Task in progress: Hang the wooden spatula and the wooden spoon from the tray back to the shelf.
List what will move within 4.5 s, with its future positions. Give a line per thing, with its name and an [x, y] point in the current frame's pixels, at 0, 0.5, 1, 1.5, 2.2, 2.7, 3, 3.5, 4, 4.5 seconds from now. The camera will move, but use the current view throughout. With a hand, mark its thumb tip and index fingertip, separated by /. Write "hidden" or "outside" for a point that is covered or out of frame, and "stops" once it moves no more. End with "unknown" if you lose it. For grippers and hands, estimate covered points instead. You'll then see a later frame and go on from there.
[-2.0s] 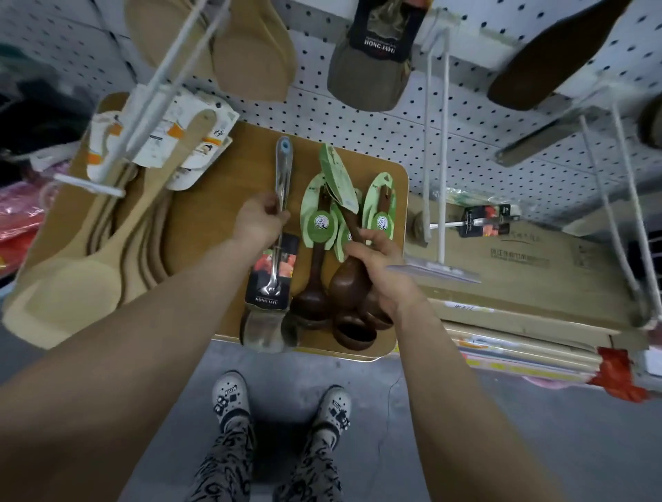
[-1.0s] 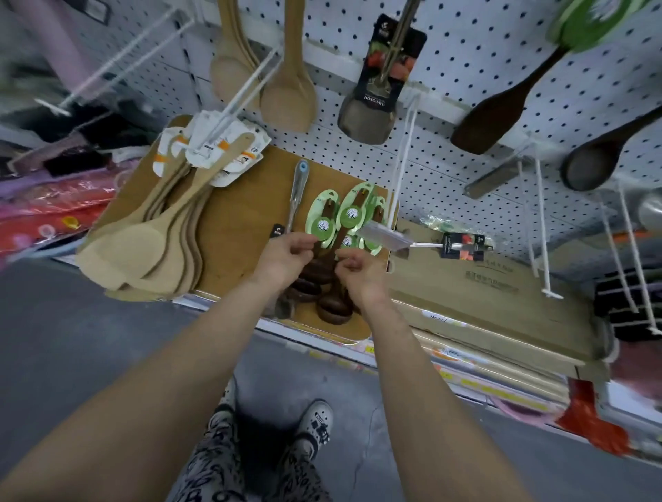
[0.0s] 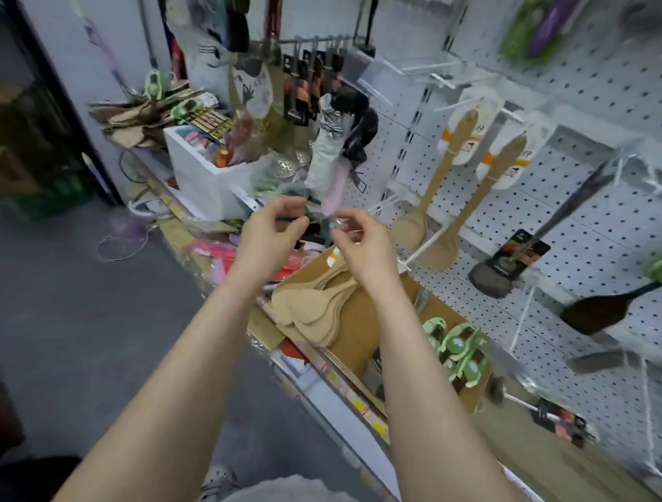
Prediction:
dark wooden spoon with green tag: [153, 95] [153, 95] [153, 95] [153, 95] [153, 95] [153, 95] [151, 95] [165, 111] [171, 107] [184, 114]
bunch of dark wooden spoons and wooden spatulas: hidden [175, 119] [175, 119] [175, 119] [175, 119] [175, 119] [172, 120] [184, 131] [177, 110] [182, 109]
left hand: [303, 218]/[306, 203] [144, 156]/[147, 145] [102, 93]/[103, 84] [66, 60]/[67, 53] [84, 45]/[88, 40] [117, 50]/[121, 49] [136, 71]/[141, 72] [148, 86]/[154, 90] [155, 85]/[163, 86] [143, 83]/[150, 83]
right hand: [334, 232]/[333, 215] [186, 161]/[185, 145] [141, 101]/[137, 87] [102, 69]/[97, 58] [116, 57]/[117, 49] [148, 66]/[154, 63] [165, 101]/[175, 106] [174, 120]/[186, 121] [163, 97]/[175, 101] [165, 95]/[177, 102]

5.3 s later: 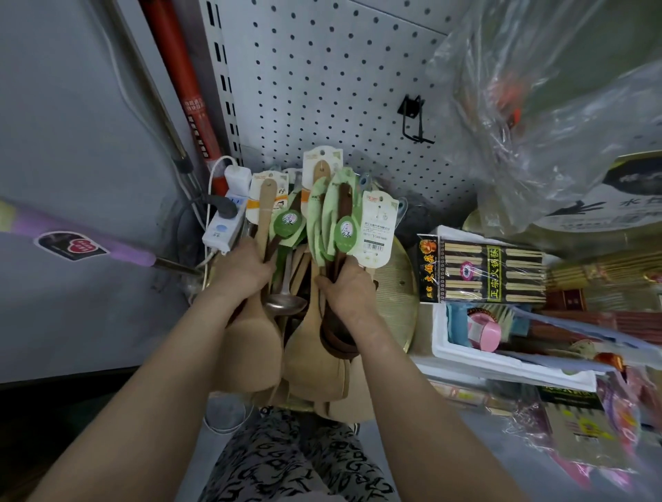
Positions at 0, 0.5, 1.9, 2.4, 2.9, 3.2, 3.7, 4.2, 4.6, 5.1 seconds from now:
dark wooden spoon with green tag: [331, 261] [336, 259] [386, 283] [456, 328] [601, 437] outside outside outside outside outside
bunch of light and dark wooden spatulas: [255, 285] [257, 289] [302, 316] [368, 354] [465, 415] [547, 466] outside outside outside outside
bunch of dark wooden spoons and wooden spatulas: [337, 271] [335, 284] [418, 339] [490, 390] outside outside outside outside outside outside
left hand: [273, 262]/[257, 255] [275, 273]/[259, 266] [352, 317]/[320, 311] [464, 387]/[411, 373] [595, 481]/[552, 466] outside outside outside outside outside
right hand: [318, 274]/[342, 267] [316, 285]/[339, 279] [394, 337]/[397, 324] [480, 394]/[477, 375] outside outside outside outside outside outside

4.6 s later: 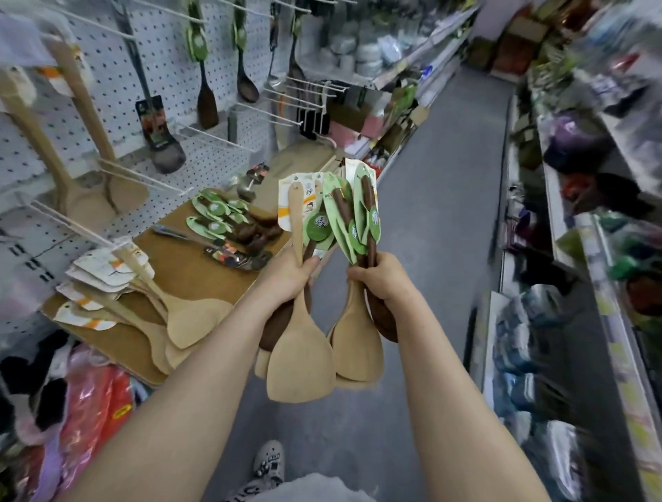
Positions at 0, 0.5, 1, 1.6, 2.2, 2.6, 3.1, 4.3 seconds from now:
dark wooden spoon with green tag: [360, 248] [353, 212] [288, 240] [196, 270] [158, 263] [148, 267] [149, 263] [194, 238]
bunch of light and dark wooden spatulas: [299, 294] [312, 254] [275, 297] [175, 335] [149, 329] [138, 337] [138, 336] [159, 309]
bunch of dark wooden spoons and wooden spatulas: [362, 276] [356, 232] [303, 257] [213, 281] [178, 276] [166, 280] [165, 272] [202, 244]
left hand: [318, 256]/[309, 270] [322, 221]/[311, 231] [270, 267]/[265, 274] [165, 308]/[158, 317] [142, 309]/[135, 313] [124, 316]/[117, 319] [116, 316]/[112, 316] [148, 283]/[129, 278]
right hand: [349, 273]/[352, 272] [346, 229]/[348, 230] [292, 262]/[297, 260] [200, 287]/[205, 282] [164, 281]/[168, 277] [157, 284]/[160, 280] [159, 284]/[160, 281] [203, 260]/[202, 250]

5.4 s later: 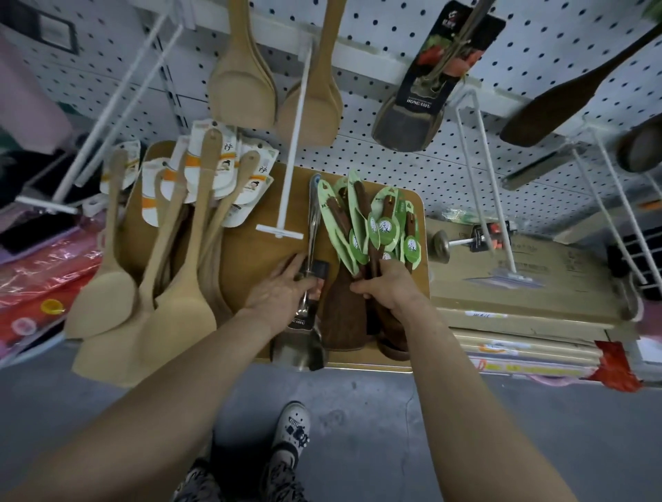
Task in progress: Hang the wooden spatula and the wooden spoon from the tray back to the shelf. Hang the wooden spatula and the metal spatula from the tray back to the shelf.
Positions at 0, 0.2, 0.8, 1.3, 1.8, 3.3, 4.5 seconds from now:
metal spatula with black label: [307, 279] [290, 280] [280, 273] [280, 273] [280, 273] [280, 273] hidden
dark wooden spoon with green tag: [362, 259] [351, 256] [378, 248] [384, 255] [384, 253] [382, 486] hidden
bunch of dark wooden spoons and wooden spatulas: [366, 274] [356, 268] [397, 248] [409, 249] [403, 248] outside hidden
left hand: [288, 296]/[320, 277] [264, 295]/[294, 275] [349, 272]/[352, 263] [374, 271]/[375, 257] [374, 270]/[373, 261] outside unknown
right hand: [355, 291]/[359, 282] [344, 288]/[349, 280] [372, 263]/[373, 258] [390, 256]/[396, 251] [398, 267]/[396, 257] outside unknown

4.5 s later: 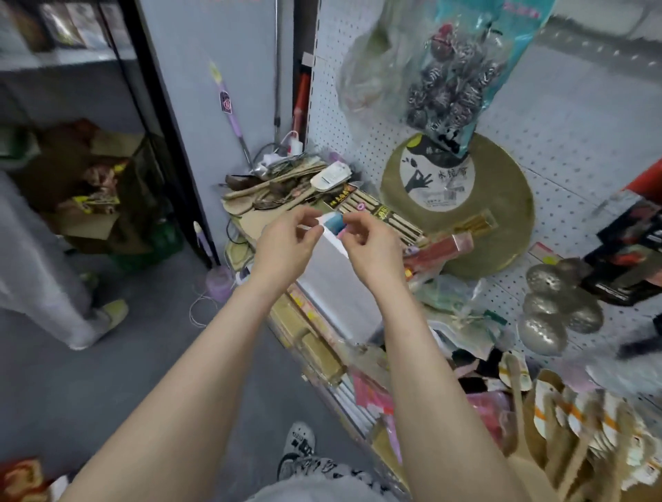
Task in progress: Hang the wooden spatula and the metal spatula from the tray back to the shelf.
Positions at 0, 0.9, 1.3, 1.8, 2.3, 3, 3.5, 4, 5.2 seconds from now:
left hand: [319, 225]/[321, 214] [254, 124]/[260, 122] [257, 122]/[263, 119] [272, 132]/[275, 132] [276, 165]/[281, 165] [286, 177]/[285, 176] [288, 181]/[286, 166] [286, 181]/[290, 173] [294, 170]/[296, 164]
right hand: [345, 231]/[342, 217] [275, 136]/[276, 126] [285, 137]/[287, 131] [302, 143]/[306, 141] [298, 186]/[302, 194] [297, 194]/[304, 200] [293, 186]/[313, 196] [308, 182]/[319, 188] [293, 178]/[309, 182]

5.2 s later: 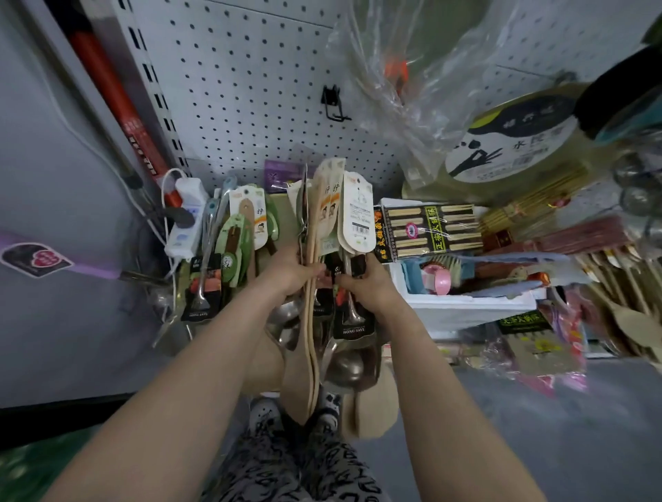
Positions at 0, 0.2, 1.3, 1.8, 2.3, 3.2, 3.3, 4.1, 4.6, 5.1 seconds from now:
bunch of wooden spatulas and a metal ladle: [307, 290] [322, 297] [656, 447] outside outside outside outside outside outside outside
bunch of metal and wooden spatulas: [357, 305] [372, 307] outside outside outside outside outside outside outside outside
left hand: [327, 267]/[318, 255] [335, 271]/[327, 264] outside outside outside outside outside outside outside outside
right hand: [333, 278]/[347, 259] [356, 280]/[367, 265] outside outside outside outside outside outside outside outside

